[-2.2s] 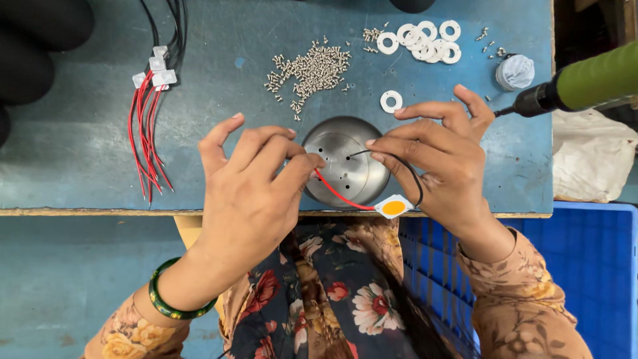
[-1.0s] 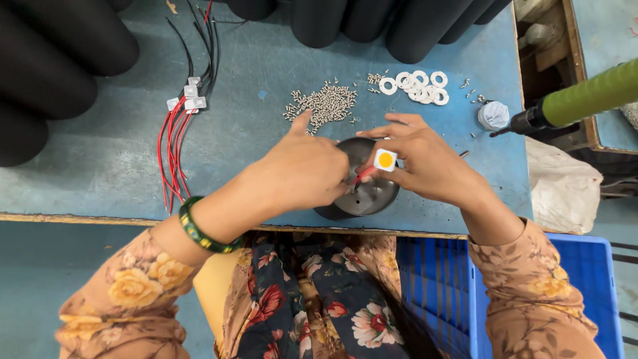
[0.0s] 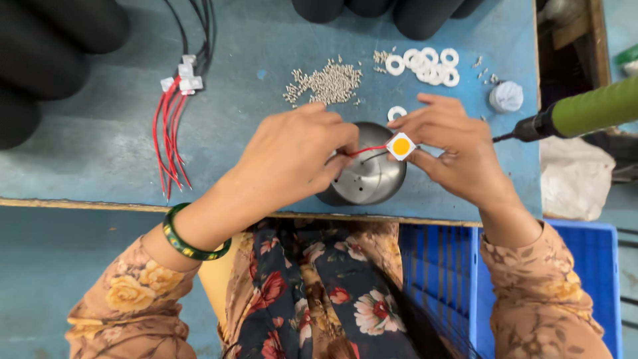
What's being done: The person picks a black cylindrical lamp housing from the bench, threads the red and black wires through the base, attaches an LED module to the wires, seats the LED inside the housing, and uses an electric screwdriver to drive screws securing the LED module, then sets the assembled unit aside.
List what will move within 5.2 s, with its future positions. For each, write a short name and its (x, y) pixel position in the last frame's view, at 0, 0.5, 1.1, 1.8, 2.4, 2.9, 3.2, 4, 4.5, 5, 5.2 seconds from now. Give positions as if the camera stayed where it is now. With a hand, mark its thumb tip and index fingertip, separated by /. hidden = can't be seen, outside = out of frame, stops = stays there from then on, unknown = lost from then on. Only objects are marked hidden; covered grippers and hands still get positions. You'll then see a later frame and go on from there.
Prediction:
black cylindrical lamp housing: (363, 166) (363, 166) (363, 166) (363, 166) (363, 166) (354, 172) (339, 209) (322, 221) (327, 226) (322, 227) (320, 230)
LED module with red and black wires: (401, 147) (383, 164) (379, 160) (369, 158) (371, 151) (354, 162) (339, 202) (320, 198) (322, 206) (306, 233) (295, 232)
left hand: (343, 161)/(344, 153) (327, 171)/(330, 166) (339, 186)/(330, 167) (355, 182)/(344, 154) (366, 168)/(359, 149) (357, 178)/(350, 154) (339, 218)/(345, 195) (321, 216)/(336, 187) (320, 226)/(333, 194) (293, 255)/(319, 232) (280, 257)/(301, 234)
right hand: (399, 151)/(398, 140) (401, 160)/(412, 155) (398, 160)/(396, 150) (385, 161)/(389, 152) (393, 180)/(400, 119) (331, 214)/(354, 147) (322, 238)/(353, 171) (314, 258)/(338, 177) (315, 254)/(334, 180) (306, 259)/(333, 187) (307, 261)/(324, 189)

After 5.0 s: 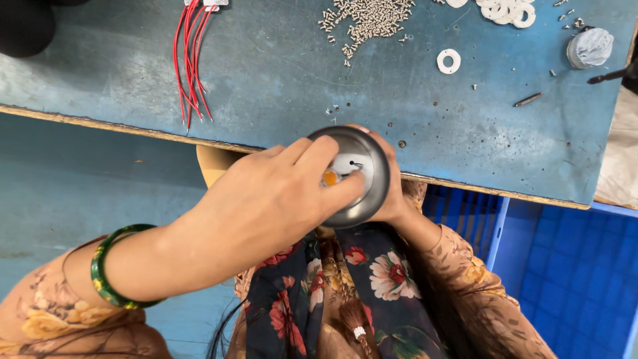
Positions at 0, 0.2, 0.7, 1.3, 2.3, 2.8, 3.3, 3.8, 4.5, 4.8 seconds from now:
black cylindrical lamp housing: (346, 177) (344, 180) (340, 182) (344, 179) (351, 172) (348, 185) (338, 191) (341, 189) (342, 188) (337, 203)
left hand: (314, 200)/(345, 179) (301, 200)/(325, 179) (311, 208)/(333, 188) (310, 206)/(338, 183) (312, 196)/(334, 163) (309, 202)/(326, 174) (316, 208)/(316, 197) (296, 210)/(318, 179) (328, 206)/(330, 195) (326, 209)/(335, 188)
right hand: (324, 209)/(363, 135) (325, 211)/(352, 136) (325, 217)/(345, 141) (326, 217)/(356, 139) (329, 217)/(341, 147) (326, 227)/(342, 150) (326, 227)/(358, 149) (326, 221)/(358, 150) (326, 233)/(351, 162) (320, 229)/(349, 161)

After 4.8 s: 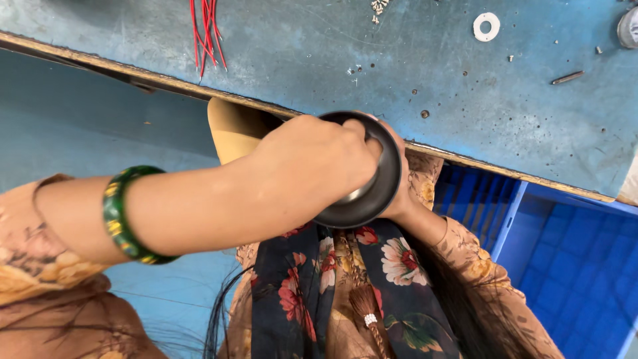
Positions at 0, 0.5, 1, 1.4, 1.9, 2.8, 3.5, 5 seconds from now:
black cylindrical lamp housing: (354, 172) (360, 174) (356, 174) (368, 161) (375, 163) (370, 160) (371, 160) (373, 147)
LED module with red and black wires: hidden hidden hidden (367, 144) (370, 145) hidden (360, 145) (369, 132)
left hand: (345, 172)/(357, 152) (345, 177)/(345, 164) (348, 176)/(345, 165) (324, 196)/(334, 180) (326, 193)/(353, 156) (331, 191)/(334, 167) (338, 240)/(349, 170) (332, 206)/(347, 156)
right hand: (333, 198)/(371, 129) (343, 159)/(348, 118) (349, 175)/(378, 114) (369, 166)/(400, 108) (386, 132)/(376, 102) (371, 141)/(370, 106) (362, 140)/(365, 106) (350, 146)/(370, 100)

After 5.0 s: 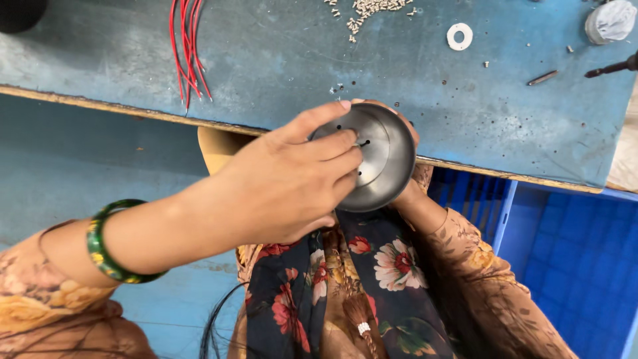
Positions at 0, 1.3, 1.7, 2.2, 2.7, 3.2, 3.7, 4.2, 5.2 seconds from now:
black cylindrical lamp housing: (362, 157) (385, 161) (378, 164) (378, 137) (375, 152) (370, 159) (372, 157) (370, 168) (369, 164)
LED module with red and black wires: (355, 146) (374, 156) (370, 158) hidden hidden hidden hidden hidden hidden
white plastic ring: (460, 37) (460, 37) (449, 42) (481, 84) hidden hidden hidden hidden hidden
left hand: (326, 219)/(336, 170) (424, 48)/(416, 51) (439, 55)/(447, 22) (396, 133)/(432, 99) (364, 148)/(375, 135) (362, 142)/(385, 126) (368, 157)/(375, 144) (360, 154)/(368, 141) (332, 155)/(359, 138)
right hand: (340, 157)/(355, 113) (361, 191)/(417, 139) (352, 195)/(399, 142) (343, 176)/(380, 124) (338, 178)/(344, 138) (341, 171)/(347, 138) (341, 174)/(347, 144) (344, 181)/(349, 154) (347, 165)/(352, 145)

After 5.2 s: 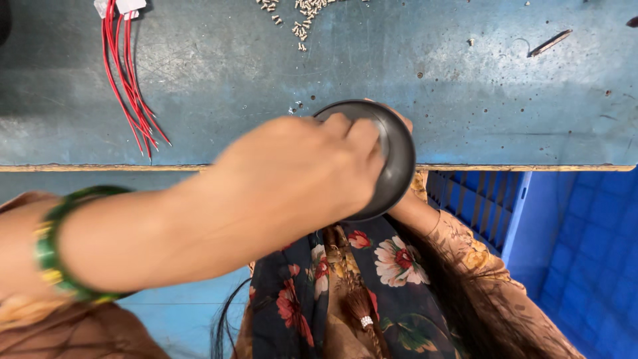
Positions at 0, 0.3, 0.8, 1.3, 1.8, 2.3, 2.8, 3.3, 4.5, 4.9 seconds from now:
black cylindrical lamp housing: (362, 161) (359, 162) (364, 167) (368, 168) (372, 169) (374, 173) (375, 162) (384, 154) (370, 136) (370, 136)
LED module with red and black wires: hidden (347, 152) (353, 156) (356, 156) hidden hidden hidden (367, 146) (361, 138) (361, 138)
white plastic ring: hidden (347, 152) (353, 155) (355, 154) (361, 154) (364, 150) (365, 148) (367, 146) (361, 138) (361, 138)
left hand: (306, 180)/(333, 156) (298, 218)/(328, 156) (309, 215)/(317, 170) (308, 191)/(319, 171) (314, 191)/(318, 167) (318, 185)/(318, 174) (319, 170)/(323, 163) (286, 195)/(297, 162) (285, 54)/(288, 42) (287, 56)/(289, 45)
right hand: (338, 166)/(340, 143) (338, 150)/(343, 129) (339, 146)/(343, 129) (344, 151)/(354, 120) (344, 152)/(349, 124) (348, 152)/(366, 118) (342, 152)/(346, 125) (342, 170)/(340, 152) (303, 305)/(291, 294) outside

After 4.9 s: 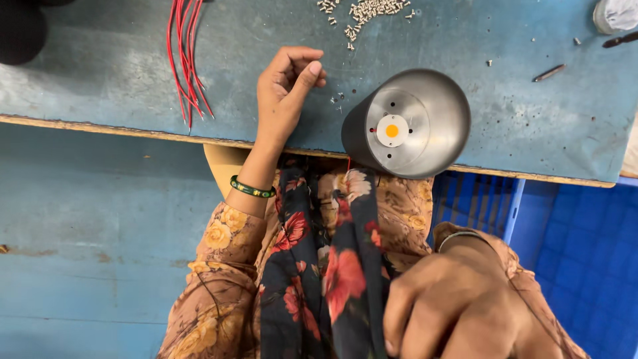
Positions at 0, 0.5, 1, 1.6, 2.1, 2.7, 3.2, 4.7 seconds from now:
green electric screwdriver: (623, 40) (623, 40) (623, 40) outside outside outside outside outside
small metal screw: hidden hidden hidden (314, 27) (317, 25) (367, 25) (365, 46) hidden
left hand: (315, 66)/(317, 57) (331, 46)/(328, 25) (308, 21)/(308, 16) (309, 31)/(307, 23) (313, 23)/(310, 15) (367, 37)/(368, 10) (375, 48)/(359, 4) (389, 206)/(375, 151)
right hand: (527, 342)/outside (396, 257)/(370, 246) outside outside outside outside outside outside/(614, 27)

